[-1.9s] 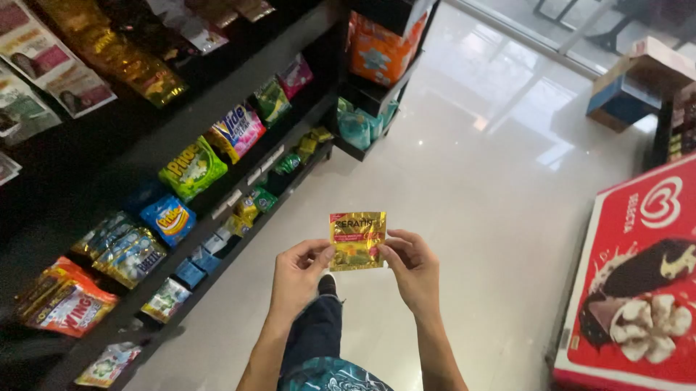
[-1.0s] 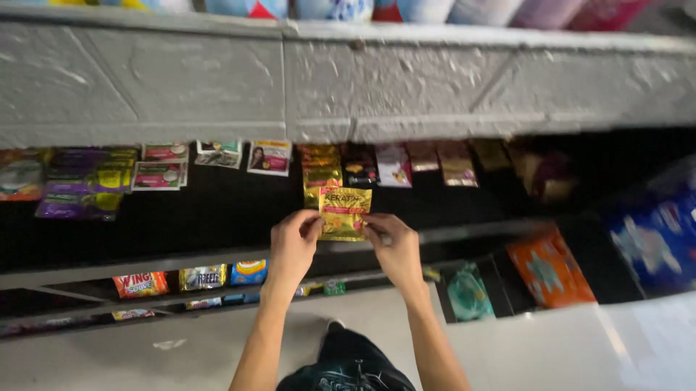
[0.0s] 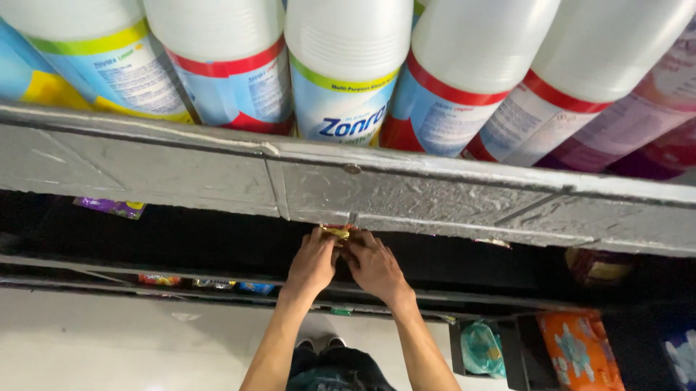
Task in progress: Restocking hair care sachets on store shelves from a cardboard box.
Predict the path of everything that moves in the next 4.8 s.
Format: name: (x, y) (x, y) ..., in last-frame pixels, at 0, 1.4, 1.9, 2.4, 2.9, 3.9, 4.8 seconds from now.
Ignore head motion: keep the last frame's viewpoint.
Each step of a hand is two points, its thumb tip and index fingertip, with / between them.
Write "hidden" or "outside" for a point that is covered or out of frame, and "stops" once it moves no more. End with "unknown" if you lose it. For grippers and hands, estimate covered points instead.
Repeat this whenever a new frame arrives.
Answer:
left hand: (334, 253)/(334, 239) outside outside outside outside unknown
right hand: (347, 256)/(342, 243) outside outside outside outside outside unknown

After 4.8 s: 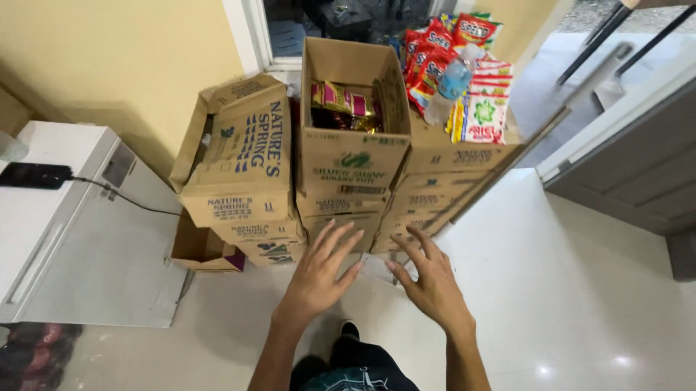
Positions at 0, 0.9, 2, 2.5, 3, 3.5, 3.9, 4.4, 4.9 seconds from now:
pink and gold sachet: hidden hidden hidden (225, 205) outside outside outside hidden hidden
left hand: (361, 266)/(358, 232) (354, 88)/(358, 78) (343, 100)/(350, 92) (232, 215)/(209, 199) outside outside unknown
right hand: (389, 264)/(394, 238) (368, 88)/(366, 82) (358, 90)/(355, 80) (233, 193)/(228, 189) outside outside outside unknown

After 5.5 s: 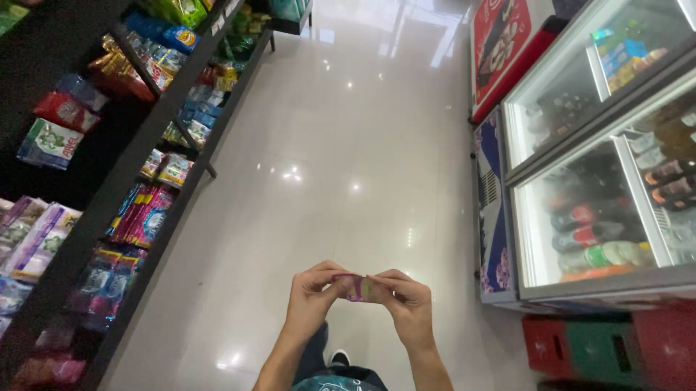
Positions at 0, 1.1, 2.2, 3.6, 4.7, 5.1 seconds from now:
pink and gold sachet: (361, 288) outside outside outside outside outside
left hand: (351, 283)/(356, 279) (337, 9)/(337, 1) outside outside outside outside
right hand: (374, 287)/(367, 277) (353, 4)/outside outside outside outside outside

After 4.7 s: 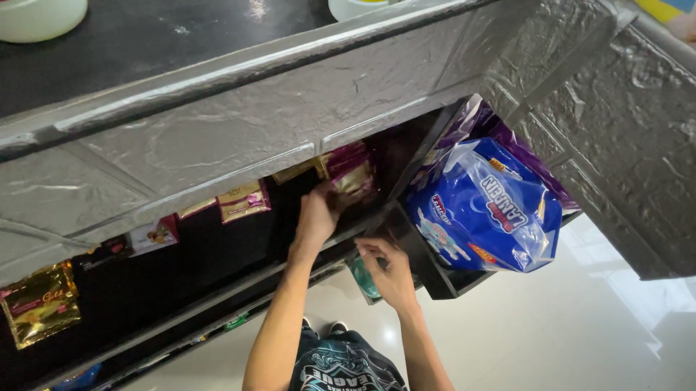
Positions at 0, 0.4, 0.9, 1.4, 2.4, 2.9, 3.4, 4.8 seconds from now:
pink and gold sachet: (352, 177) (355, 179) (354, 171) (352, 171) (326, 215) hidden hidden hidden
left hand: (339, 201)/(337, 182) (346, 199)/(345, 189) (345, 203)/(341, 181) (337, 212)/(340, 176) (225, 336)/(222, 311) outside outside unknown
right hand: (363, 251)/(358, 242) (366, 245)/(363, 236) (351, 217)/(352, 199) (348, 213)/(351, 183) (244, 337)/(232, 317) outside unknown

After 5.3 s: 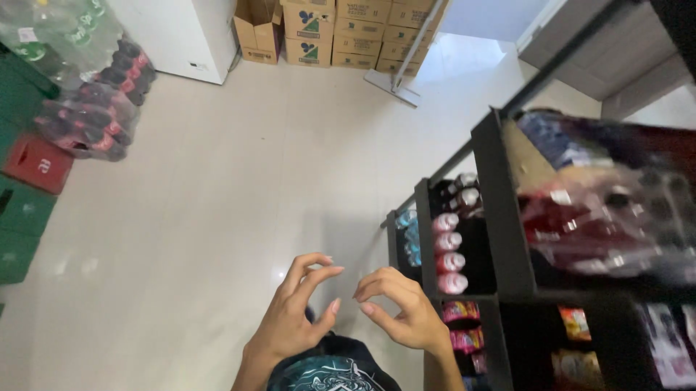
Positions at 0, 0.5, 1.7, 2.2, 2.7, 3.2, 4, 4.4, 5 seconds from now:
left hand: (337, 305)/(341, 271) (313, 90)/(318, 65) outside outside outside outside outside outside outside
right hand: (363, 307)/(362, 301) (331, 82)/(333, 82) outside outside outside outside outside outside outside

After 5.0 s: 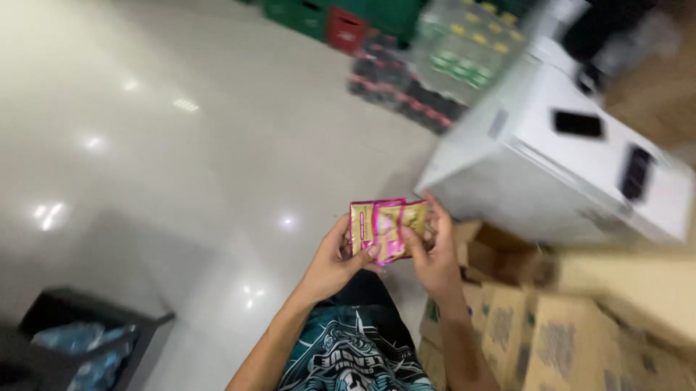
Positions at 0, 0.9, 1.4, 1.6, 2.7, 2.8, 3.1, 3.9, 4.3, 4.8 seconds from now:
bunch of pink and gold sachets: (388, 230) (65, 51) outside outside outside outside outside outside outside outside
left hand: (375, 246)/(373, 213) (50, 50)/(48, 48) outside outside outside outside outside outside outside outside
right hand: (401, 231)/(423, 193) (67, 39)/(53, 9) outside outside outside outside outside outside outside outside

